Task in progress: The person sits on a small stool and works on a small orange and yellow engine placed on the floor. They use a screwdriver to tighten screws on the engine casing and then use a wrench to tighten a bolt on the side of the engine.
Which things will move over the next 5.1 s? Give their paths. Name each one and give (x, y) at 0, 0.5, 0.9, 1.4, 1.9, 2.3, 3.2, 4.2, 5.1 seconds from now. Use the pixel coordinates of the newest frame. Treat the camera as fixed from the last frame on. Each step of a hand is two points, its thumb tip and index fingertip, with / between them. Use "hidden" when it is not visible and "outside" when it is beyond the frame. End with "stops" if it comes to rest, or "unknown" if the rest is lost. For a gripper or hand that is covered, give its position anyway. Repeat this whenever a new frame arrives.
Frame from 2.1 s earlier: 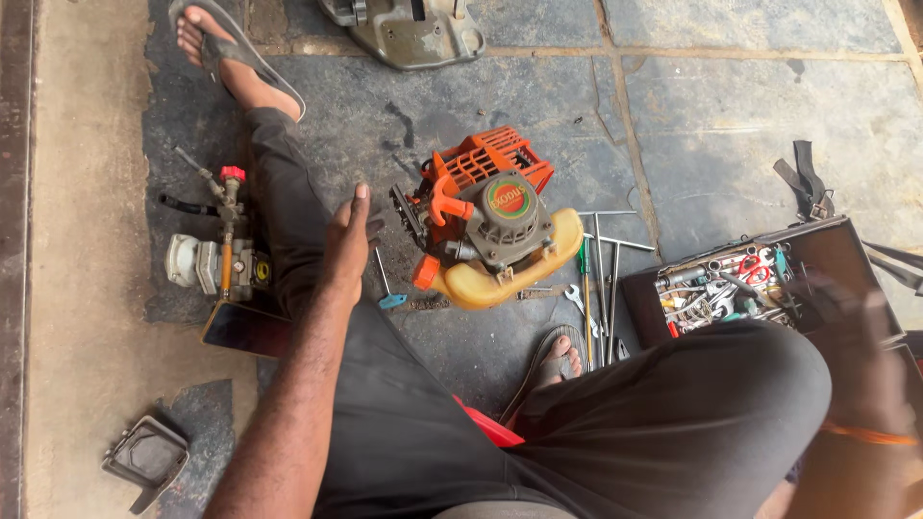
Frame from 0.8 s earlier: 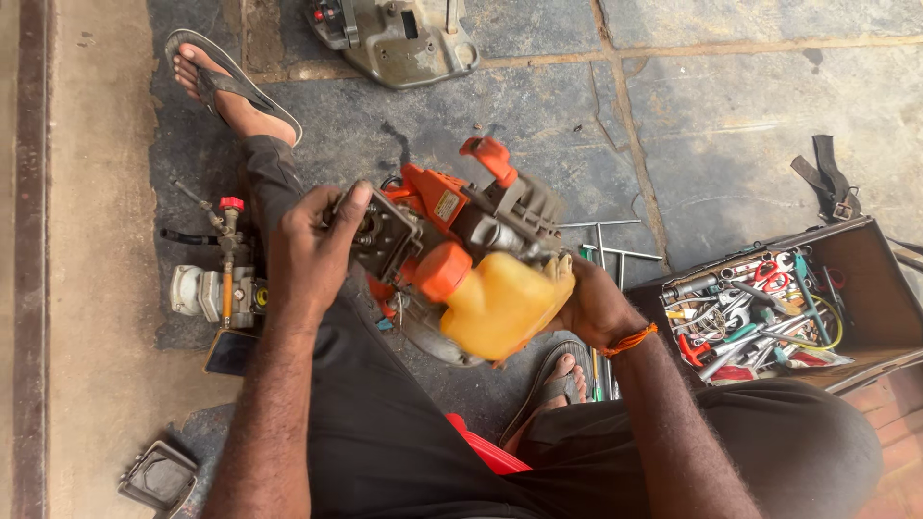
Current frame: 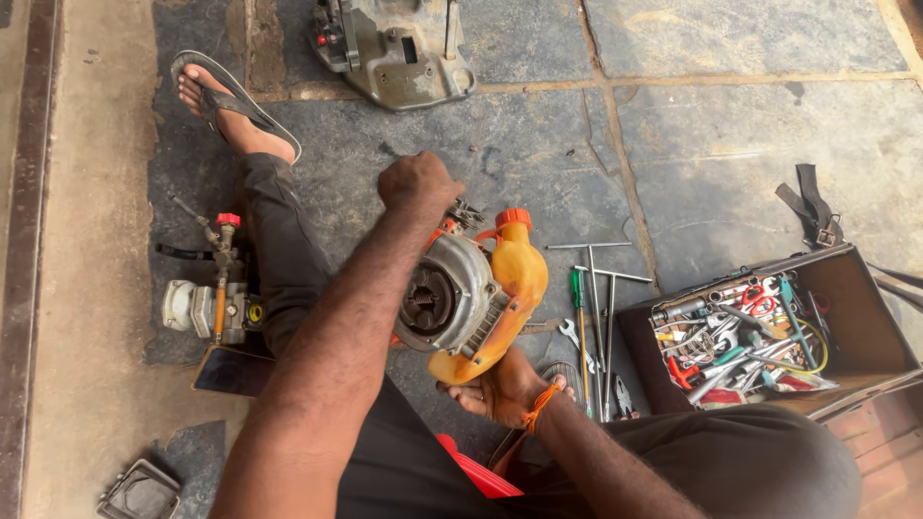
orange and yellow engine: (469, 293) (458, 284) (451, 279) (446, 273) stops
L-shaped hex key: hidden hidden hidden hidden (528, 328) (528, 328) (528, 328) (510, 319) (543, 348)
left hand: (469, 187)/(426, 185) (475, 177)/(430, 188) (466, 144)/(424, 157) (318, 319)/(279, 303) (355, 315)/(310, 296) (370, 328)/(324, 298) (351, 327)/(318, 313) (366, 319)/(326, 289) (350, 284)/(333, 270)
right hand: (472, 338)/(440, 366) (527, 307)/(494, 319) (546, 254)/(549, 254) (759, 348)/(744, 303) (593, 405)/(588, 401) (583, 362)/(589, 353) (628, 363)/(630, 361) (531, 319)/(522, 307) (776, 324)/(770, 312)

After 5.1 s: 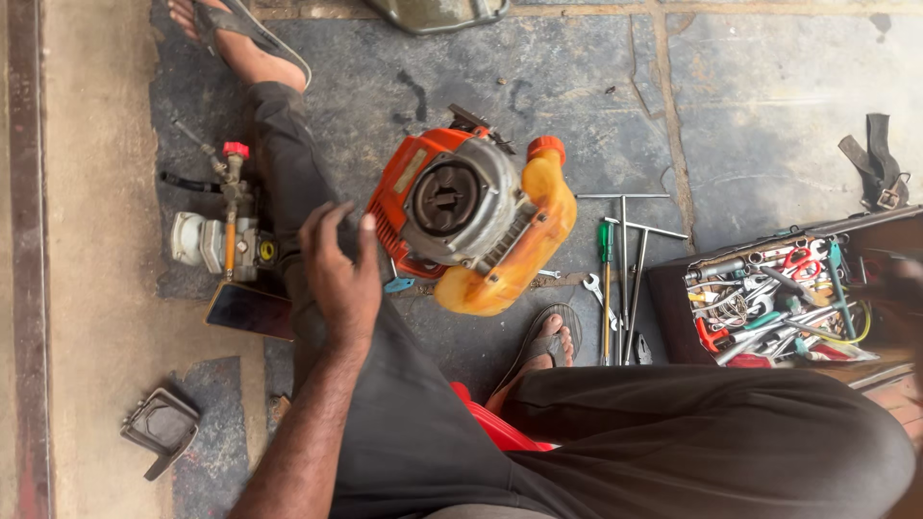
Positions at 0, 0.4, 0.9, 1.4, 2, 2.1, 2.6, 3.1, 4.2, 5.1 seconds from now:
orange and yellow engine: (473, 213) (484, 212) (489, 212) (483, 212) (484, 210) (483, 211) (498, 200) (493, 197) (474, 207) (471, 207)
L-shaped hex key: (570, 304) (595, 325) (531, 319) (536, 325) (537, 322) (537, 322) (568, 298) (577, 291) (535, 310) (527, 312)
left hand: (368, 223)/(350, 208) (450, 195)/(406, 150) (459, 195)/(429, 152) (458, 194)/(429, 151) (463, 195)/(430, 150) (462, 194)/(432, 151) (469, 195)/(437, 156) (481, 198)/(439, 158) (452, 187)/(425, 146) (448, 188)/(427, 147)
right hand: (846, 284)/(836, 272) (586, 324)/(581, 327) (520, 300)/(516, 302) (523, 303)/(519, 305) (523, 299)/(519, 303) (525, 299)/(521, 302) (552, 287)/(535, 287) (557, 281)/(555, 284) (516, 287)/(511, 295) (509, 283)/(507, 292)

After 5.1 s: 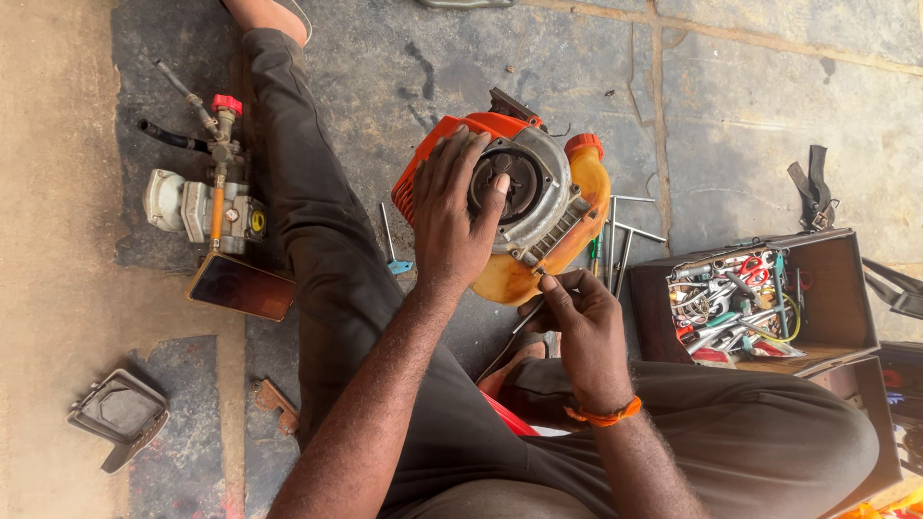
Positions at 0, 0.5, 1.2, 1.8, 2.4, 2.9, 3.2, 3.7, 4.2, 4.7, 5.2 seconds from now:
L-shaped hex key: (537, 306) (539, 303) (542, 305) (631, 305) (613, 301) (631, 331) (646, 253) hidden hidden hidden hidden
rusty metal bracket: (277, 405) (277, 405) (277, 405) (277, 405) (277, 406) (305, 344) (588, 279) (576, 235) (571, 231) (576, 231) (592, 296)
left hand: (503, 181)/(481, 136) (492, 185)/(469, 143) (473, 285)/(469, 254) (227, 352)/(215, 349) (267, 381)/(252, 390) (278, 319)/(290, 311) (598, 243)/(600, 244) (552, 274)/(554, 283) (541, 268)/(542, 281) (542, 275)/(541, 283) (524, 256)/(580, 271)
right hand: (549, 280)/(542, 288) (543, 291)/(536, 291) (552, 299)/(550, 300) (658, 288)/(637, 286) (625, 297)/(622, 300) (640, 301)/(595, 315) (646, 263)/(614, 264) (627, 193)/(603, 212) (616, 185)/(594, 207) (617, 185)/(600, 214) (621, 282)/(633, 252)

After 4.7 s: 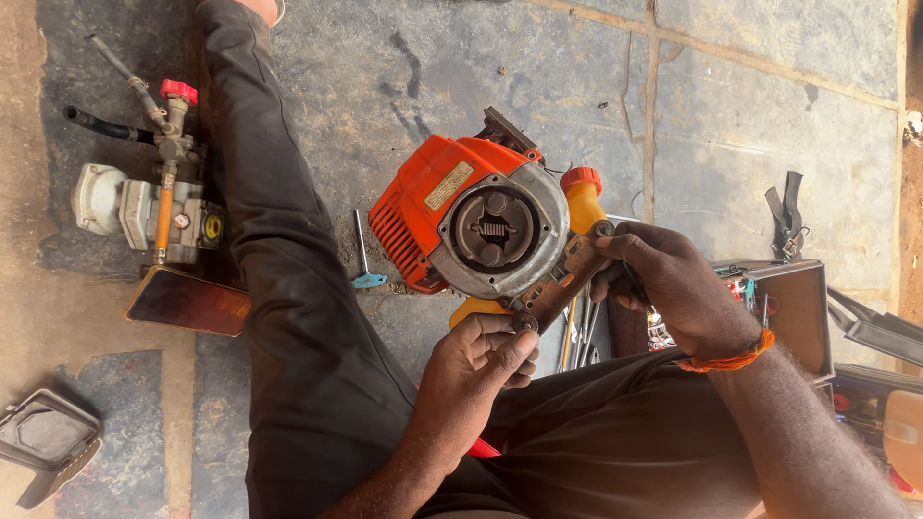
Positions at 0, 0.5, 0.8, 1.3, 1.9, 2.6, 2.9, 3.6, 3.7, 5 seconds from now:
L-shaped hex key: hidden hidden (581, 313) (645, 269) (634, 202) (633, 199) (635, 198) (635, 222) (640, 224) hidden
rusty metal bracket: (564, 280) (579, 364) (550, 406) (569, 365) (561, 285) (557, 286) (556, 285) (567, 297) (570, 300) (562, 300)
left hand: (526, 336)/(523, 335) (510, 323)/(568, 335) (575, 360)/(589, 304) (509, 325)/(585, 340) (512, 316)/(544, 336) (507, 327)/(532, 343) (505, 331)/(526, 343) (517, 339)/(534, 346) (520, 342)/(538, 347) (501, 342)/(541, 361)
right hand: (612, 238)/(591, 265) (614, 361)/(628, 325) (594, 345)/(577, 321) (622, 321)/(603, 310) (593, 248)/(594, 228) (588, 244)/(600, 223) (587, 242)/(597, 222) (611, 256)/(608, 240) (619, 261)/(612, 247) (617, 265)/(617, 263)

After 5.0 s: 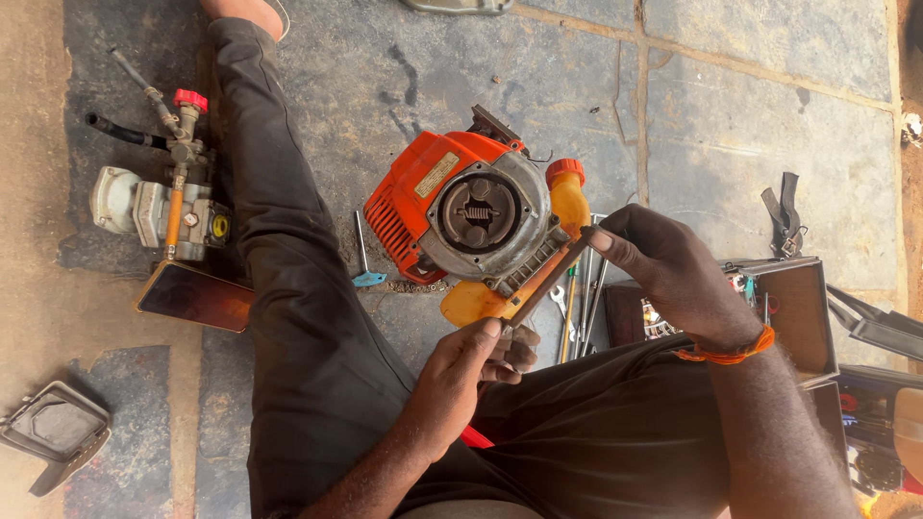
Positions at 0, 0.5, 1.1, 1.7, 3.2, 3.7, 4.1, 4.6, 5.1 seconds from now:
orange and yellow engine: (475, 216) (475, 216) (475, 216) (475, 216) (497, 212) (500, 206) (503, 208) (502, 206) (504, 215)
rusty metal bracket: (548, 281) (542, 280) (547, 275) (554, 261) (555, 242) (553, 240) (559, 226) (554, 227) (552, 231)
left hand: (489, 320)/(528, 340) (491, 319)/(527, 337) (500, 314)/(524, 334) (514, 311)/(526, 322) (525, 213)/(514, 153) (530, 232)/(545, 204) (555, 264)/(539, 216) (534, 262)/(517, 241) (531, 262)/(515, 241)
right hand: (596, 242)/(600, 245) (582, 237)/(604, 250) (586, 240)/(608, 249) (594, 222)/(596, 226) (606, 200)/(600, 220) (604, 190)/(599, 210) (609, 184)/(599, 206) (605, 188)/(597, 210) (603, 194)/(594, 217)

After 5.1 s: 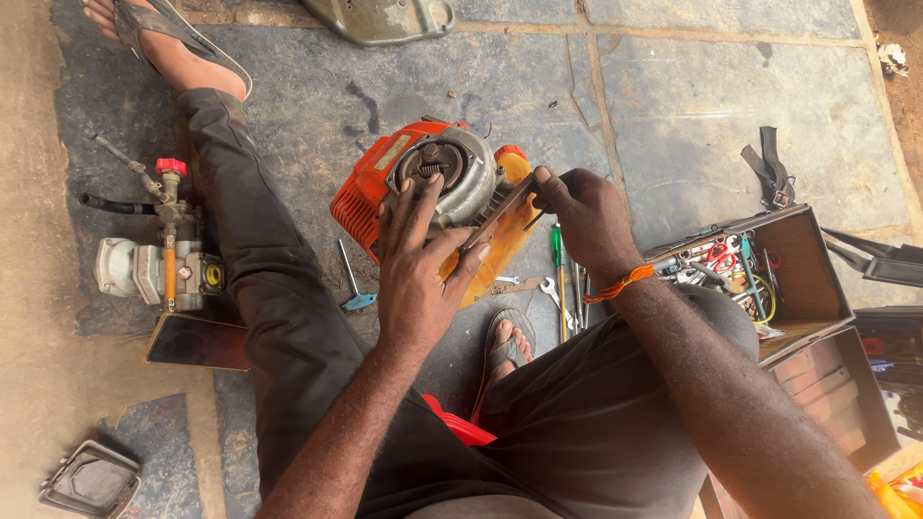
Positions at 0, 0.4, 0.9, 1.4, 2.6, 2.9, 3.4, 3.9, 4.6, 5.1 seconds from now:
L-shaped hex key: (534, 219) (552, 277) (540, 271) (528, 265) (498, 268) (492, 267) (492, 269) (488, 265) stops
rusty metal bracket: (499, 216) (502, 297) (469, 349) (465, 328) (447, 323) stops
left hand: (483, 248)/(466, 232) (470, 332)/(467, 316) (455, 344)/(449, 341) (454, 326)/(461, 325) (392, 208)/(376, 225) (514, 147)/(477, 100) (509, 167)/(480, 123) (508, 167)/(480, 123) (506, 180)/(484, 132) (504, 175)/(489, 128)
right hand: (540, 174)/(544, 198) (551, 261)/(548, 274) (486, 207)/(489, 171) (533, 239)/(529, 236) (505, 240)/(497, 258) (500, 239)/(492, 257) (498, 239)/(490, 254) (493, 236)/(487, 253) (460, 290)/(471, 256) (458, 289)/(482, 271)

